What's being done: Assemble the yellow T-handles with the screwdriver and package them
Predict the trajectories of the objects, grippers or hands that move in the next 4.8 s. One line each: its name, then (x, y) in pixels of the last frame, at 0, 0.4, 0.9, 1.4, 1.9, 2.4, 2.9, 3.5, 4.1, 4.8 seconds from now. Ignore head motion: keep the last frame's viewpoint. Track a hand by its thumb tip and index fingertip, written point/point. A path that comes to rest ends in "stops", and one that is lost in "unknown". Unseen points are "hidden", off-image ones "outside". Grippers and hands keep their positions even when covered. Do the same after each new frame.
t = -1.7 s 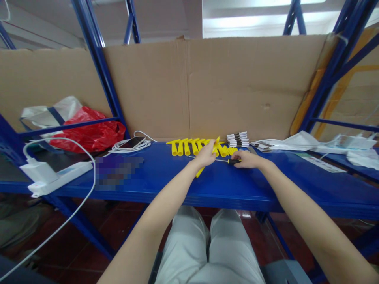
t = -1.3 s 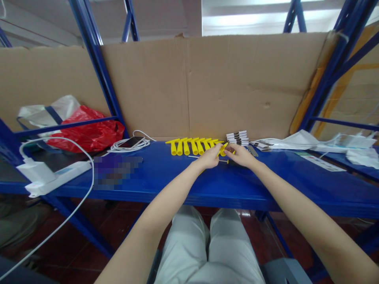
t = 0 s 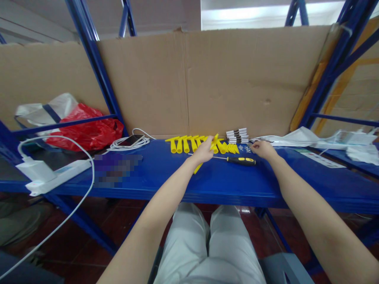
yellow T-shaped scraper handle: (205, 155) (205, 155) (219, 157) (241, 154) (224, 149) (208, 152) stops
gray metal scraper blade: (252, 148) (251, 147) (252, 147) (252, 147) (247, 149) (227, 143) (233, 139) (253, 147) stops
left hand: (211, 150)/(216, 140) (211, 150)/(215, 140) (228, 152)/(229, 144) (247, 149)/(249, 145) (231, 142)/(232, 133) (212, 151)/(225, 147) (213, 151)/(227, 147) (213, 151)/(225, 147) (213, 151)/(225, 146) (214, 153)/(227, 149)
right hand: (251, 147)/(250, 149) (249, 150)/(248, 151) (254, 146)/(252, 148) (254, 149)/(252, 151) (249, 150)/(245, 152) (240, 147)/(237, 151) (236, 142)/(238, 147) (255, 147)/(256, 150) (254, 149)/(258, 150) (251, 144)/(254, 144)

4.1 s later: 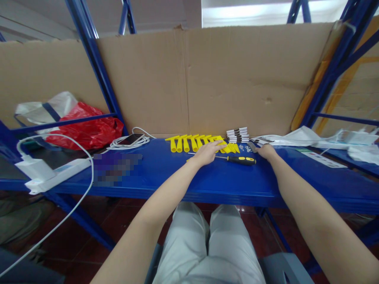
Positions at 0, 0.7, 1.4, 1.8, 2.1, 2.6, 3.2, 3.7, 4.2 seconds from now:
small yellow clamp plate: hidden hidden (232, 151) (233, 148) (244, 136) (234, 142) (238, 145) (235, 147) (233, 147)
right hand: (254, 148)/(259, 150) (252, 143)/(255, 144) (232, 148)/(222, 141) (235, 145)/(226, 140) (240, 140)/(239, 135) (234, 142)/(236, 134) (238, 147)/(237, 141) (237, 148)/(237, 150) (236, 147)/(236, 150)

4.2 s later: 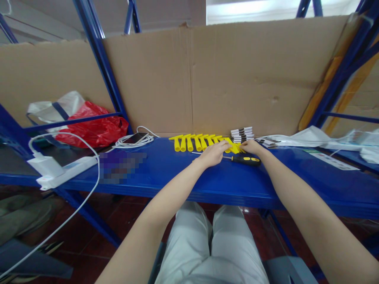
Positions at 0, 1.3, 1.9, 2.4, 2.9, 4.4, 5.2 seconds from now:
yellow T-shaped scraper handle: (214, 154) (214, 154) (226, 139) (185, 135) (187, 140) (186, 136) (199, 114)
left hand: (220, 151)/(232, 148) (220, 152)/(232, 145) (218, 145)/(227, 139) (186, 138)/(190, 133) (192, 140)/(192, 136) (189, 134)/(185, 130) (200, 128)/(200, 122)
right hand: (241, 147)/(240, 150) (233, 137)/(229, 135) (248, 131)/(247, 131) (244, 135)/(245, 135) (244, 137)/(243, 137) stops

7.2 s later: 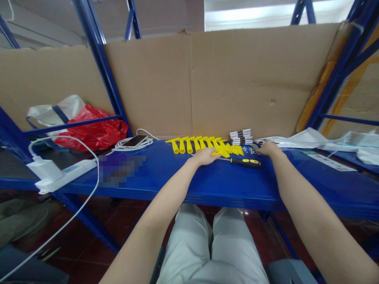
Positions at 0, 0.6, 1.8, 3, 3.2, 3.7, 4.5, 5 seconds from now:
gray metal scraper blade: (256, 148) (257, 148) (232, 142) (224, 149) (224, 149) (226, 150) stops
left hand: (219, 156)/(216, 154) (220, 156)/(217, 156) (221, 157)/(217, 157) (219, 155)/(216, 154) (219, 155)/(216, 154) (220, 156)/(217, 154) (218, 152)/(225, 145) (218, 151)/(225, 147)
right hand: (252, 147)/(257, 149) (256, 153)/(259, 151) (230, 141)/(240, 142) (225, 151)/(232, 154) (224, 151)/(233, 154) (225, 153)/(233, 154) (222, 151)/(231, 150) (227, 153)/(231, 152)

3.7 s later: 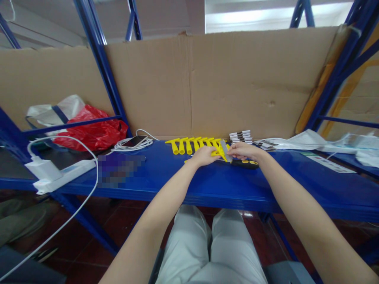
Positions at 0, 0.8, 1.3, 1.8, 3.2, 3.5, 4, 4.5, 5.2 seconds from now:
left hand: (219, 157)/(216, 155) (217, 153)/(225, 146) (218, 152)/(225, 148) (218, 154)/(225, 151) (215, 154)/(221, 148) (214, 152)/(219, 146) (216, 152)/(221, 146) (216, 152)/(223, 147) (217, 156)/(224, 151)
right hand: (225, 154)/(232, 155) (222, 152)/(231, 151) (227, 154)/(230, 153) (223, 145)/(228, 146) (228, 144)/(231, 140) (225, 152)/(225, 149) (220, 151)/(228, 151) (220, 151)/(226, 152) (246, 147)/(242, 147)

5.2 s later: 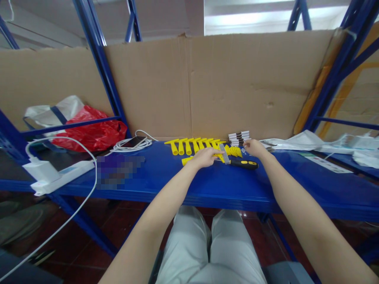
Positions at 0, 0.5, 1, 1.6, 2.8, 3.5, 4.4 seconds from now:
small yellow clamp plate: hidden hidden hidden (243, 151) (246, 146) (243, 139) (232, 140)
right hand: (245, 148)/(241, 148) (224, 155)/(228, 157) (223, 154)/(227, 156) (239, 156)/(242, 159) (248, 143)/(247, 143) (242, 141)/(242, 139) (232, 142)/(235, 141)

